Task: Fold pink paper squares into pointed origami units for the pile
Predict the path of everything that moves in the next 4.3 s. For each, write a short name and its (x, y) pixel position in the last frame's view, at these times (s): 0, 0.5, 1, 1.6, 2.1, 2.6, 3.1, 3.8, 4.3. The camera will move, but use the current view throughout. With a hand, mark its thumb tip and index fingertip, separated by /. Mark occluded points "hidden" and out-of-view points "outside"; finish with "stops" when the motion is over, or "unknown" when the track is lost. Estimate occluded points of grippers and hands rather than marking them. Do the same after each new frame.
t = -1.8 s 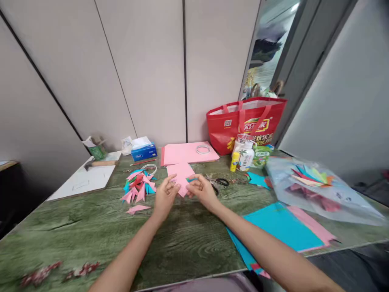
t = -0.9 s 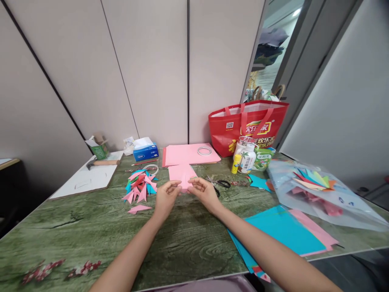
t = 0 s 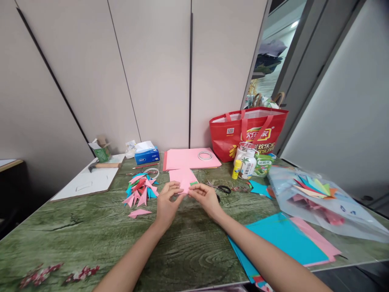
folded pink origami unit: (185, 187) (185, 188) (186, 190) (186, 189) (187, 189) (187, 193) (190, 202) (187, 195) (188, 190)
left hand: (184, 194)/(186, 192) (184, 192)/(179, 186) (189, 195)/(185, 186) (188, 197)/(188, 187) (187, 194)/(185, 188) (189, 195)/(188, 195) (193, 199)/(194, 203) (185, 191)/(182, 191) (187, 193)/(184, 193)
right hand: (189, 193)/(190, 190) (190, 191)/(190, 186) (192, 195)/(188, 192) (190, 194)/(190, 192) (191, 193)/(192, 184) (192, 190)/(192, 189) (190, 194)/(191, 195) (187, 200)/(182, 193) (191, 192)/(190, 186)

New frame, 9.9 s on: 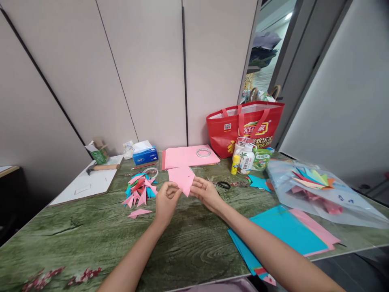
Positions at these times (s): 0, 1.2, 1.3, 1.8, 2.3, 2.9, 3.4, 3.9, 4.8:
folded pink origami unit: (186, 184) (182, 193) (182, 193) (181, 195) (182, 199) (180, 192) (182, 192) (183, 188) (187, 191)
left hand: (183, 190)/(177, 187) (187, 195)/(185, 190) (187, 195)/(185, 189) (181, 193)/(178, 191) (184, 197)/(183, 194) (188, 192)/(186, 199) (186, 191)/(185, 199) (185, 190)/(185, 191) (185, 189)/(185, 198)
right hand: (191, 189)/(189, 179) (187, 194)/(189, 195) (188, 193)/(189, 194) (190, 189)/(186, 193) (188, 195)/(189, 201) (185, 193)/(188, 198) (185, 193)/(189, 199) (187, 189)/(189, 195) (189, 193)/(187, 191)

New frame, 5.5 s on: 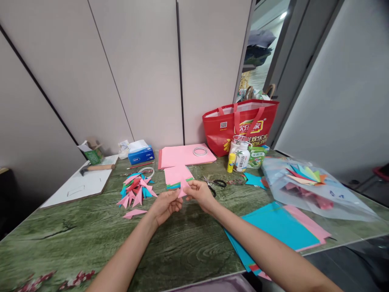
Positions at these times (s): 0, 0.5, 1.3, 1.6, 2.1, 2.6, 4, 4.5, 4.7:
left hand: (182, 191)/(181, 198) (183, 191)/(182, 198) (182, 192)/(180, 196) (180, 189)/(180, 194) (183, 191)/(183, 193) (182, 191)/(181, 193) (180, 191)/(179, 193) (179, 189)/(178, 188) (184, 192)/(183, 192)

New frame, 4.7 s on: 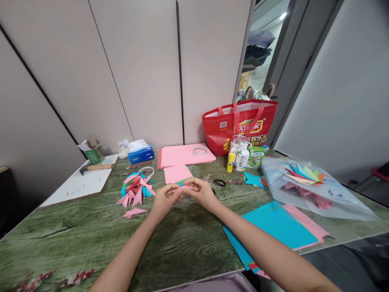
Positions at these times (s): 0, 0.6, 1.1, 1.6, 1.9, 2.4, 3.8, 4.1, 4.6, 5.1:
folded pink origami unit: (183, 188) (185, 190) (183, 186) (183, 190) (183, 190) (146, 182) (116, 216) stops
left hand: (183, 191)/(183, 191) (184, 191)/(183, 194) (182, 189)/(180, 192) (184, 192)/(183, 198) (185, 191)/(182, 196) (161, 180)/(150, 178) (173, 181)/(174, 180) (174, 182)/(173, 177) (170, 181)/(170, 174) (172, 183)/(171, 180)
right hand: (184, 191)/(184, 186) (183, 192)/(183, 192) (184, 191)/(185, 187) (186, 188)/(188, 192) (184, 185)/(187, 193) (184, 195)/(181, 189) (192, 184)/(188, 184) (190, 183)/(186, 184) (188, 189)/(181, 189) (184, 192)/(183, 186)

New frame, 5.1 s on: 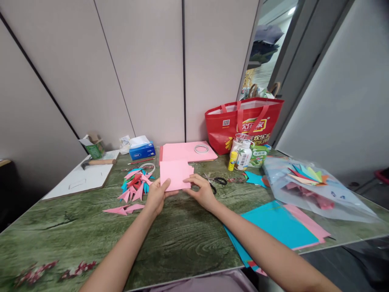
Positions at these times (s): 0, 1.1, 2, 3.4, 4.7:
pink paper square: (175, 175) (178, 176) (181, 180) (182, 185) (182, 185)
left hand: (173, 180)/(172, 177) (177, 184)/(170, 168) (177, 183)/(175, 179) stops
right hand: (185, 189)/(184, 183) (189, 183)/(190, 186) (188, 184)/(191, 180) (188, 185)/(188, 180) (188, 185)/(188, 180)

